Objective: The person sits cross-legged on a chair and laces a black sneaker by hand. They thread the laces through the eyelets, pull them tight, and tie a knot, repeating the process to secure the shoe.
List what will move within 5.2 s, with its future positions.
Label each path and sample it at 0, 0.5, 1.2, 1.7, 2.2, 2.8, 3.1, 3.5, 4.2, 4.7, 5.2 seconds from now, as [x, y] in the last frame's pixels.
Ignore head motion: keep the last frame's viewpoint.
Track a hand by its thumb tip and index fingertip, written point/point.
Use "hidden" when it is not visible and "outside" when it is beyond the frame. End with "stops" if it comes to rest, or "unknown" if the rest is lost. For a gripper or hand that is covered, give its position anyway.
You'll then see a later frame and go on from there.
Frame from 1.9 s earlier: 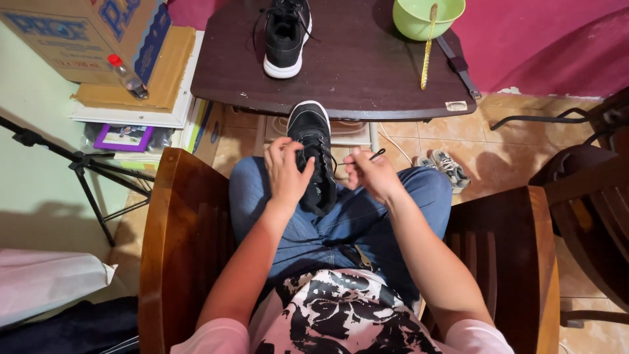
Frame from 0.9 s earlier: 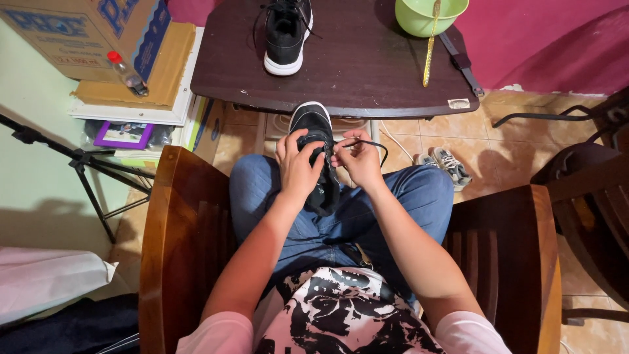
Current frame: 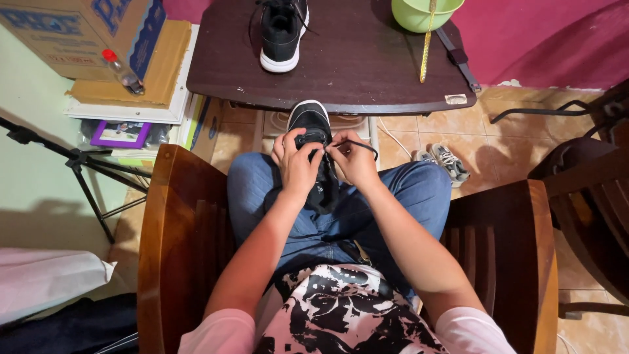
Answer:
black sneaker with grey stripes: [313, 153] [319, 155] [346, 102] [351, 98] [352, 92] [352, 95] [352, 95] [353, 87] [351, 104] [353, 124] [412, 129]
black shoelace: [344, 144] [337, 149] [359, 136] [361, 131] [367, 101] [357, 150] [359, 131] [360, 105] [357, 100] [327, 130] [346, 141]
left hand: [323, 153]/[321, 149] [324, 149]/[321, 148] [364, 222]/[358, 212] [363, 171]/[341, 171] [368, 133]/[350, 136] [347, 211]/[337, 209] [353, 180]/[340, 175] [360, 132]/[343, 136] [355, 149]/[340, 155] [323, 137]/[319, 127] [295, 172]/[295, 175]
right hand: [328, 151]/[334, 143] [334, 185]/[342, 178] [359, 136]/[367, 135] [359, 131]/[370, 130] [359, 130]/[369, 132] [360, 127]/[368, 124] [360, 127]/[369, 125] [358, 127]/[376, 111] [354, 145]/[373, 106] [362, 163]/[378, 121] [426, 171]/[447, 136]

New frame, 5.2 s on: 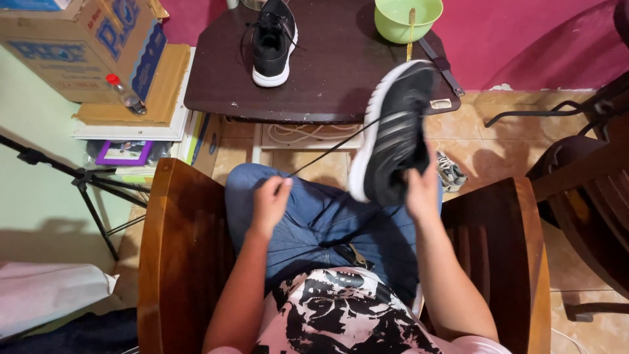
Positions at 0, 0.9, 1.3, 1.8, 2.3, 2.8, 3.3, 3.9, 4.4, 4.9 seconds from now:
black sneaker with grey stripes: [394, 133] [327, 183] [320, 183] [314, 188] [310, 193] [308, 195] [308, 189] [308, 184] stops
black shoelace: [334, 148] [279, 177] [275, 186] [270, 179] [269, 178] [268, 179] [269, 186] [269, 176] [293, 174] [295, 176]
left hand: [286, 179]/[287, 182] [295, 181]/[295, 174] [304, 180]/[300, 178] [295, 181]/[291, 181] [292, 190]/[283, 192] [292, 189]/[282, 190] [291, 181]/[289, 180] [297, 179]/[287, 187] [308, 199]/[282, 182] [293, 194]/[288, 177]
right hand: [410, 172]/[428, 137] [363, 210]/[353, 165] [356, 218]/[347, 172] [353, 224]/[340, 176] [347, 225]/[331, 183] [347, 223]/[329, 183] [347, 221]/[329, 185] [346, 219]/[330, 182] stops

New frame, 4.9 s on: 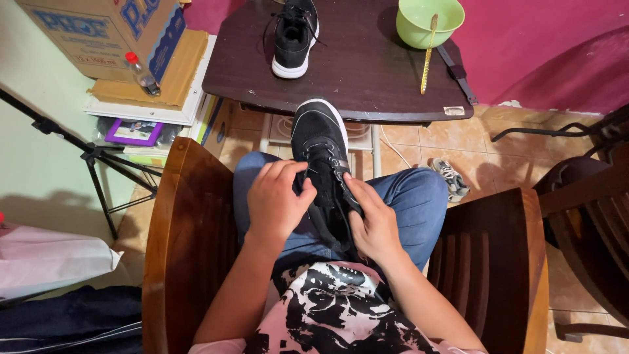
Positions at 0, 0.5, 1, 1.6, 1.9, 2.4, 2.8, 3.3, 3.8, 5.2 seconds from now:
black sneaker with grey stripes: [324, 172] [319, 178] [357, 152] [446, 134] [392, 136] [370, 144] [366, 146] [353, 149] [326, 150] [339, 156]
black shoelace: [311, 165] [307, 165] [352, 185] [344, 183] [360, 166] [359, 170] [367, 183] [357, 151] [331, 145] [367, 169]
left hand: [307, 182]/[304, 165] [299, 183]/[301, 175] [384, 264]/[383, 264] [245, 254]/[235, 261] [350, 210]/[334, 175] [365, 215]/[353, 218] [376, 246]/[362, 248] [341, 207]/[317, 154] [325, 191]/[295, 152] [334, 195]/[308, 155]
right hand: [356, 208]/[344, 177] [350, 214]/[334, 184] [382, 193]/[379, 160] [458, 170]/[476, 141] [402, 182]/[416, 153] [386, 191]/[394, 160] [385, 192]/[393, 160] [372, 199]/[384, 170] [360, 202]/[369, 167] [400, 176]/[396, 177]

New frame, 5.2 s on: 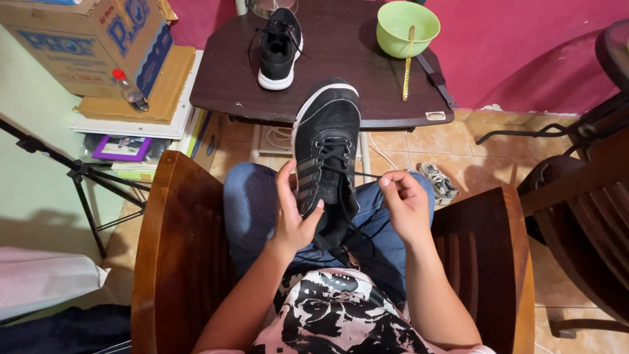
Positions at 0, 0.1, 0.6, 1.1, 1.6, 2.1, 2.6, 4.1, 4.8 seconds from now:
black sneaker with grey stripes: [325, 162] [324, 162] [307, 153] [309, 155] [311, 168] [288, 154] [245, 139] [331, 173] [339, 173]
black shoelace: [354, 173] [353, 173] [331, 201] [329, 176] [286, 205] [301, 175] [302, 180] [362, 187] [372, 178]
left hand: [323, 200]/[295, 162] [322, 200]/[293, 161] [314, 193]/[276, 158] [318, 192]/[278, 160] [323, 194]/[287, 168] [303, 180]/[267, 164] [260, 165]/[222, 149] [324, 192]/[304, 164] [338, 202]/[311, 163]
right hand: [385, 179]/[382, 180] [382, 179]/[380, 180] [360, 226]/[352, 234] [346, 213]/[353, 218] [246, 286]/[241, 280] [313, 232]/[331, 198] [381, 206]/[379, 212] [377, 186]/[385, 177] [385, 175]/[397, 175]

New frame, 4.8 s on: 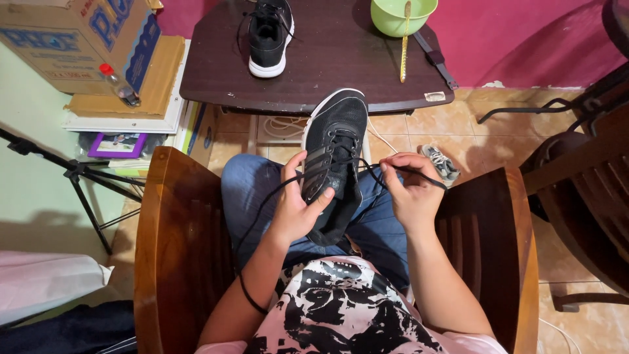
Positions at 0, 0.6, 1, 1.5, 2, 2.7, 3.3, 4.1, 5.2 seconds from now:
black sneaker with grey stripes: [334, 163] [335, 166] [319, 156] [327, 160] [317, 162] [176, 124] [245, 132] [294, 142] [447, 115]
black shoelace: [369, 167] [359, 166] [347, 158] [342, 169] [334, 178] [277, 176] [257, 136] [305, 145] [278, 168]
left hand: [334, 193]/[305, 154] [340, 197]/[308, 155] [333, 189]/[293, 151] [345, 197]/[306, 156] [329, 188]/[294, 156] [214, 153]/[156, 151] [275, 178]/[219, 153] [313, 193]/[261, 154] [68, 214]/[103, 201]
right hand: [382, 163]/[395, 162] [367, 169]/[379, 168] [356, 177]/[364, 188] [346, 182]/[344, 170] [335, 188]/[333, 184] [342, 234]/[343, 233] [316, 214]/[317, 189] [345, 208]/[346, 190] [464, 167]/[467, 166]

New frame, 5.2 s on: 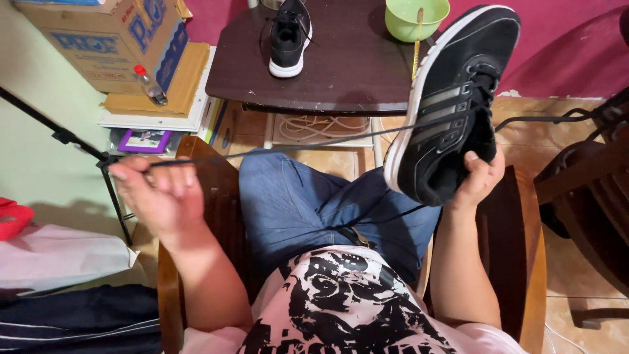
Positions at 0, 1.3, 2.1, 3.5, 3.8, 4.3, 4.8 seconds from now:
black sneaker with grey stripes: [453, 106] [327, 168] [327, 169] [326, 170] [328, 169] [336, 158] [333, 160]
black shoelace: [295, 147] [292, 139] [292, 141] [301, 150] [311, 159] [322, 147] [317, 155]
left hand: [117, 172]/[145, 165] [298, 153]/[314, 144] [307, 164]/[323, 139] [316, 161]/[316, 145] [319, 160]/[313, 154] [337, 174]/[318, 153] [311, 175]/[309, 165]
right hand: [470, 155]/[472, 154] [358, 190]/[364, 194] [358, 190]/[365, 195] [355, 193]/[362, 197] [355, 193]/[362, 198] [355, 191]/[363, 197] [347, 197]/[355, 203]

